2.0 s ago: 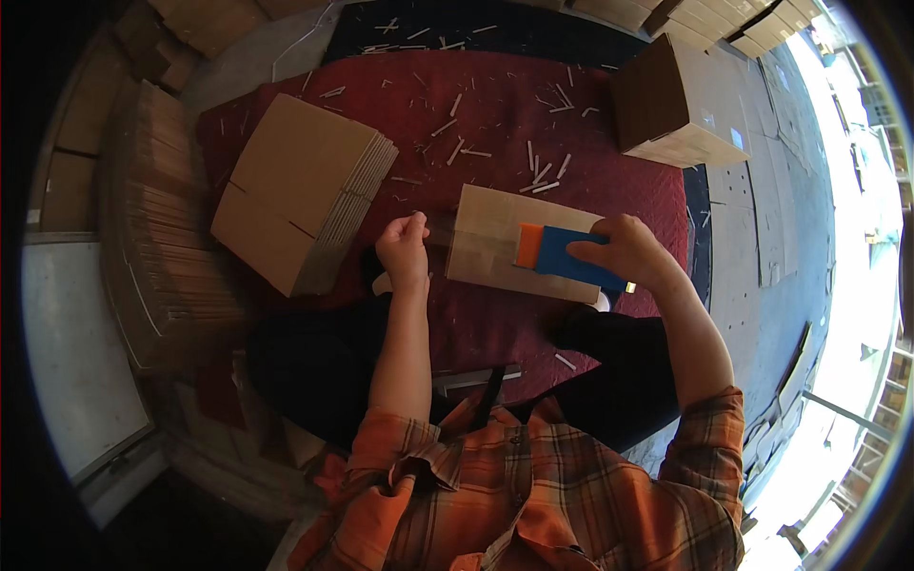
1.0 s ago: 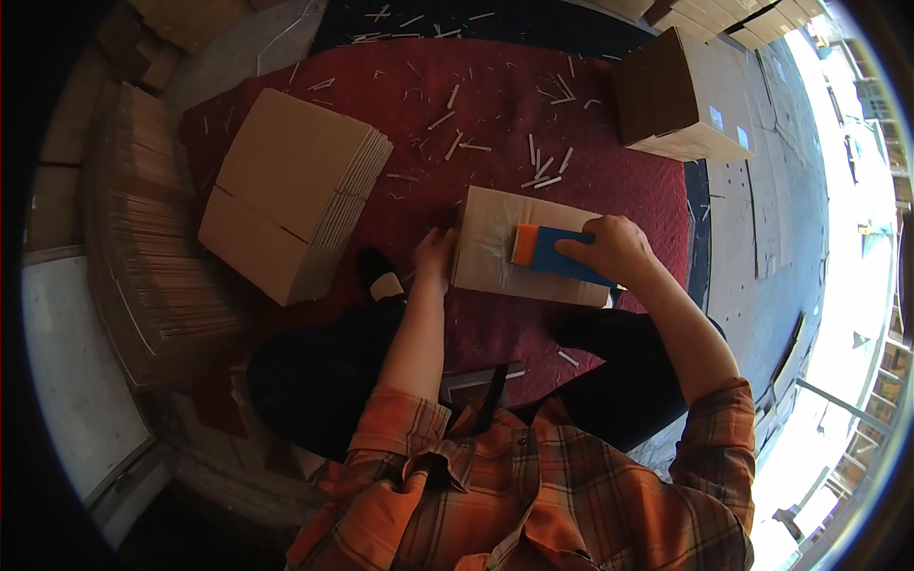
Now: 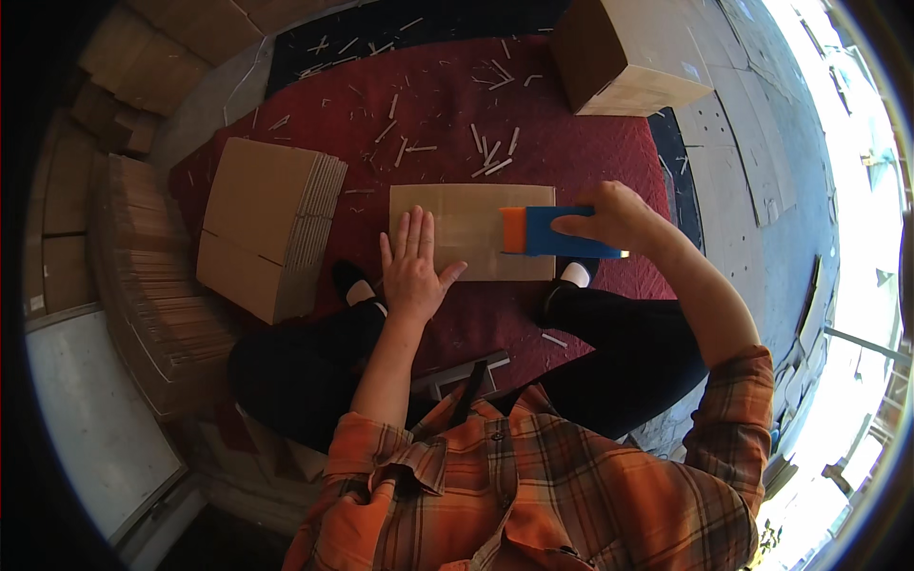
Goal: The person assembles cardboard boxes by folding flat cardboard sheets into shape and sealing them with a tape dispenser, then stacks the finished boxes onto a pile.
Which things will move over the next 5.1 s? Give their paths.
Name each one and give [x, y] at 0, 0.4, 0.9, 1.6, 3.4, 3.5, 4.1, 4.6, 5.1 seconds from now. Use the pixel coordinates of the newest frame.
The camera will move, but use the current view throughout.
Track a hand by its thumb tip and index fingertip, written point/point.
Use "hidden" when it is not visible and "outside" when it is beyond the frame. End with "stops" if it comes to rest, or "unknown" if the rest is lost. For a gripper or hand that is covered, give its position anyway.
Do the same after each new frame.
blue and orange tape dispenser: [557, 231] [596, 235] [600, 237] [580, 236] [555, 221] stops
brown cardboard box: [473, 233] [476, 232] [474, 231] [472, 228] [649, 22] [663, 15] [671, 21] [660, 7] [668, 21]
left hand: [466, 263]/[427, 213] [464, 265]/[426, 215] [548, 259]/[529, 207] [543, 263]/[525, 206] [604, 52]/[557, 3] [626, 46]/outside [661, 52]/[628, 11] [522, 100]/[512, 69] [290, 286]/[247, 274]
right hand: [556, 224]/[576, 219] [597, 226]/[609, 224] [608, 234]/[615, 229] [575, 228]/[592, 228] [743, 64]/[753, 20] [751, 62]/[762, 20] [718, 63]/[715, 22] [690, 48]/[675, 5] [653, 86]/[623, 41]

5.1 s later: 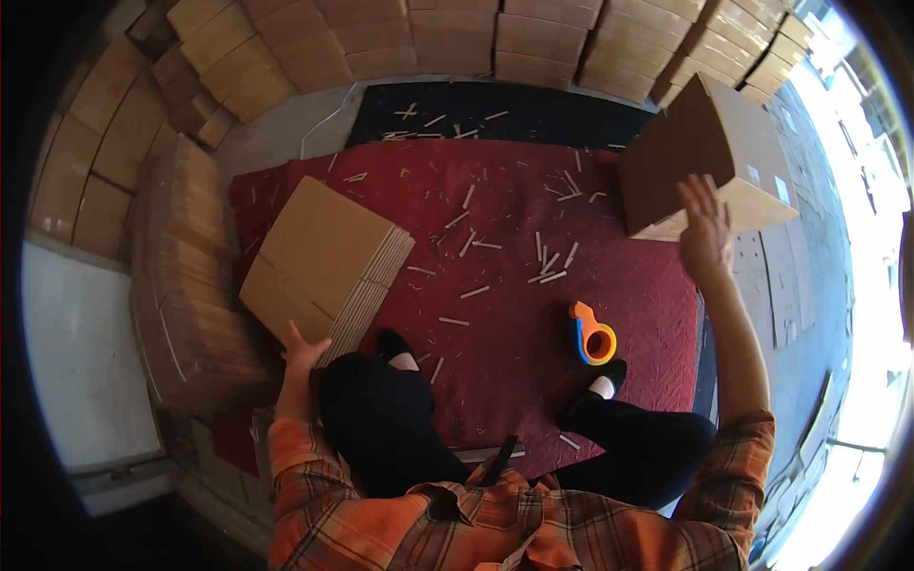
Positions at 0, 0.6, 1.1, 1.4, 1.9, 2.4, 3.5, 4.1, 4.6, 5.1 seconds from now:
brown cardboard box: [314, 263] [293, 272] [330, 269] [487, 348] [510, 353] [511, 356] [505, 343] [504, 349] [501, 353] [495, 351]
left hand: [327, 342]/[286, 318] [295, 349]/[278, 331] [290, 340]/[299, 351] [456, 419]/[446, 420] [488, 338]/[470, 315] [505, 331]/[495, 294] [514, 405]/[500, 406] [499, 361]/[499, 327] [497, 348]/[495, 305] [497, 350]/[497, 312]
right hand: [699, 228]/[682, 184] [564, 378]/[555, 346] [540, 359]/[536, 329] [486, 352]/[497, 321] [492, 366]/[509, 339] [504, 406]/[524, 365] [558, 345]/[570, 315] [512, 304]/[505, 259] [532, 334]/[525, 303] [512, 331]/[520, 301]

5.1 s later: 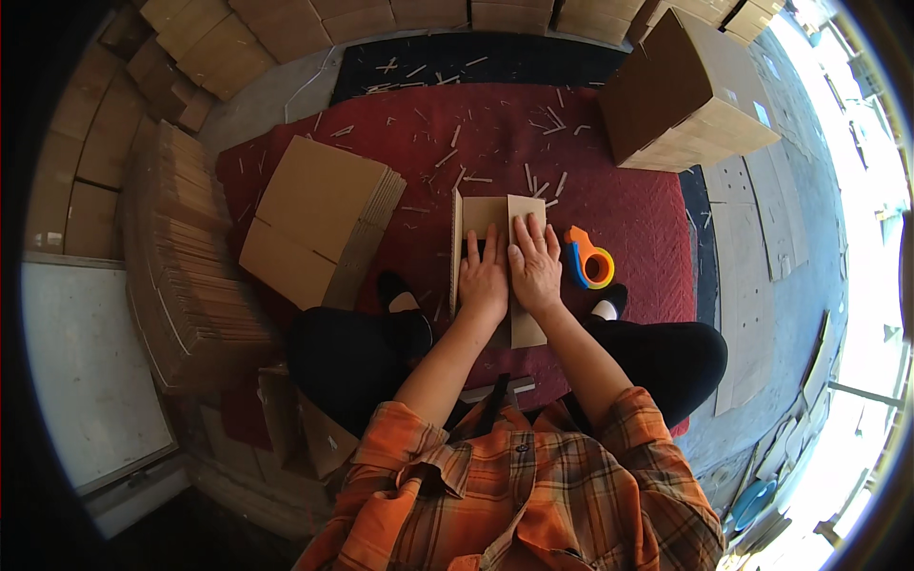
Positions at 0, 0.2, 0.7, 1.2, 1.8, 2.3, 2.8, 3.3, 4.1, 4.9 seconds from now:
blue and orange tape dispenser: [590, 260] [590, 260] [590, 260] [590, 260] [590, 260] [588, 250] [482, 173] [456, 233] [461, 239] [485, 231]
brown cardboard box: [501, 268] [502, 271] [505, 271] [504, 273] [499, 273] [504, 273] [510, 271] [510, 287] stops
left hand: [503, 271]/[500, 232] [500, 291]/[505, 251] [516, 275]/[494, 235] [514, 279]/[501, 240] [513, 296]/[501, 258] [520, 298]/[507, 261] [529, 289]/[514, 254] [542, 285]/[525, 251] [546, 292]/[538, 258] [530, 287]/[517, 252]
right hand: [517, 248]/[522, 218] [517, 251]/[518, 222] [518, 253]/[516, 224] [520, 259]/[518, 229] [547, 250]/[552, 231] [587, 264]/[597, 248] [499, 197]/[476, 162] [432, 240]/[436, 231] [454, 242]/[462, 236] [453, 234]/[455, 221]

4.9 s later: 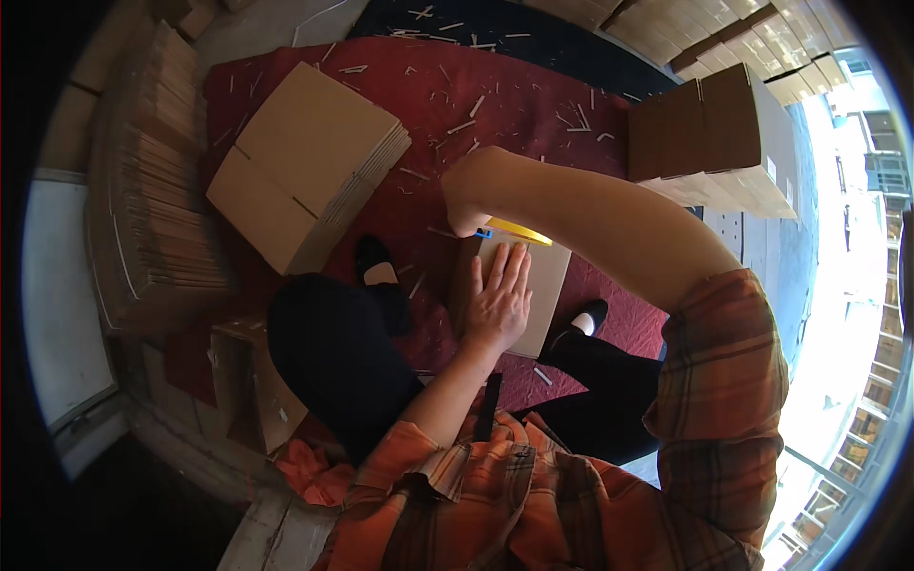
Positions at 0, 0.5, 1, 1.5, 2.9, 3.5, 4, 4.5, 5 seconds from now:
blue and orange tape dispenser: [508, 230] [649, 269] [607, 265] [568, 261] [561, 333] [552, 329] [543, 322] stops
brown cardboard box: [514, 290] [509, 269] [508, 269] [510, 270] [519, 273] [519, 273] [509, 269] stops
left hand: [529, 292]/[524, 254] [511, 292]/[511, 252] [508, 295]/[512, 256] [513, 293]/[515, 255] [503, 296]/[514, 299] [423, 269]/[428, 273] [447, 280]/[447, 276] [440, 280]/[439, 278] [488, 329]/[451, 255]
right hand: [472, 224]/[473, 208] [661, 299]/[643, 263] [616, 289]/[600, 260] [574, 271]/[561, 254] [572, 339]/[574, 322] [555, 331]/[567, 317] [545, 323]/[563, 310] [544, 320]/[560, 307] [542, 320]/[554, 308]

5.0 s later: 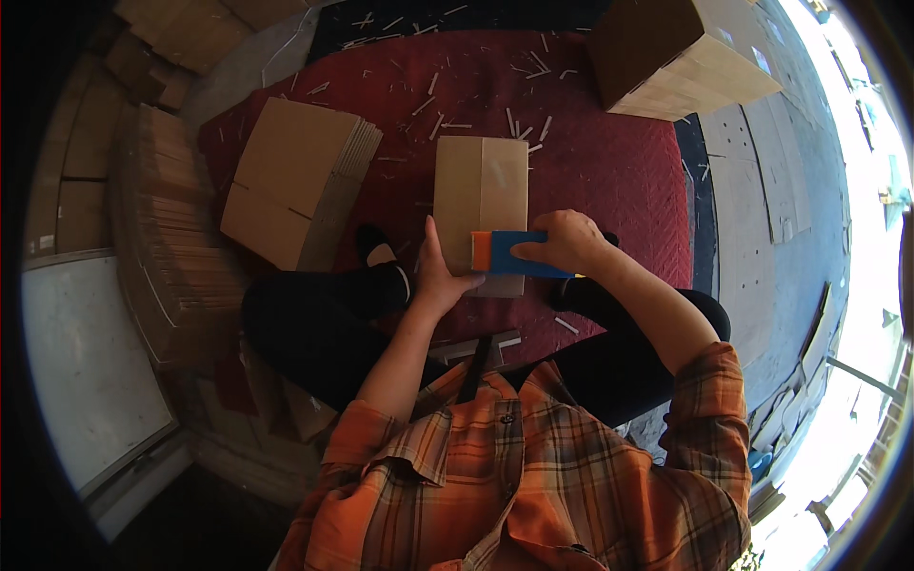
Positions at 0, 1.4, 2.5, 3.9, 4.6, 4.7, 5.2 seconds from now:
blue and orange tape dispenser: [521, 254] [577, 255] [567, 203] [550, 226] [511, 219] [505, 218] [496, 216]
brown cardboard box: [481, 216] [476, 215] [487, 218] [505, 215] stops
left hand: [480, 279]/[426, 216] [470, 280]/[419, 216] [477, 243]/[454, 226] [473, 208]/[492, 214] [393, 202]/[396, 207] [391, 201]/[393, 206] [428, 207]/[430, 210]
right hand: [518, 252]/[536, 241] [577, 255]/[591, 247] [536, 205]/[550, 200] [559, 221]/[571, 213] [508, 215]/[535, 209] [500, 214]/[530, 209] [486, 212]/[519, 204]

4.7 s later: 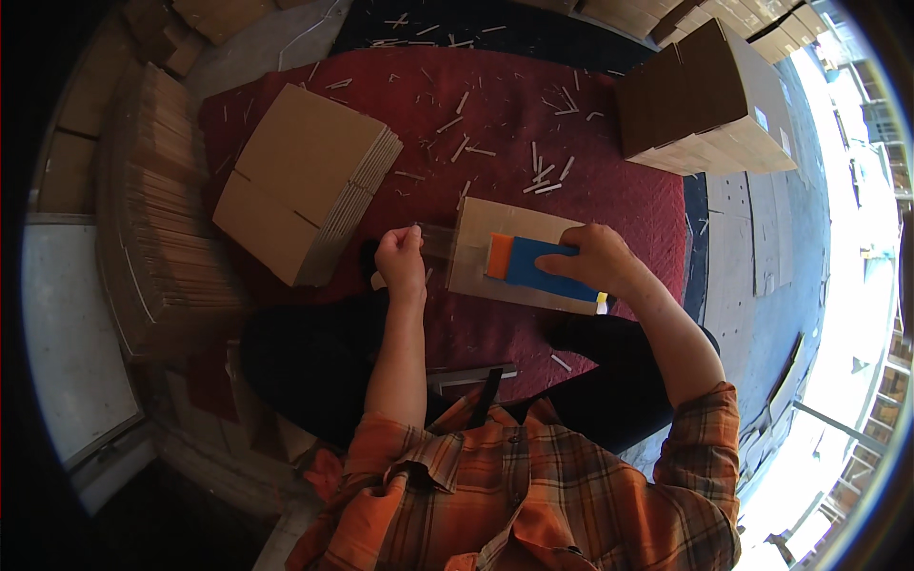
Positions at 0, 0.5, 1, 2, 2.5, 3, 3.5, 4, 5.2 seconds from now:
blue and orange tape dispenser: [543, 267] [529, 261] [537, 258] [534, 257] [563, 266] [629, 283] [628, 285] [629, 288] [602, 250]
left hand: [415, 226]/[416, 231] [447, 235]/[447, 238] [437, 234]/[445, 229] [458, 261]/[427, 227] [494, 283]/[468, 230] [495, 283]/[462, 230] [587, 296]/[584, 246] [579, 298]/[580, 247] [583, 297]/[570, 238]
right hand: [542, 265]/[565, 260] [523, 258]/[552, 252] [529, 254]/[559, 249] [520, 249]/[548, 243] [561, 262]/[579, 254] [634, 279]/[645, 278] [636, 284]/[639, 278] [633, 285]/[641, 284] [592, 242]/[589, 227]

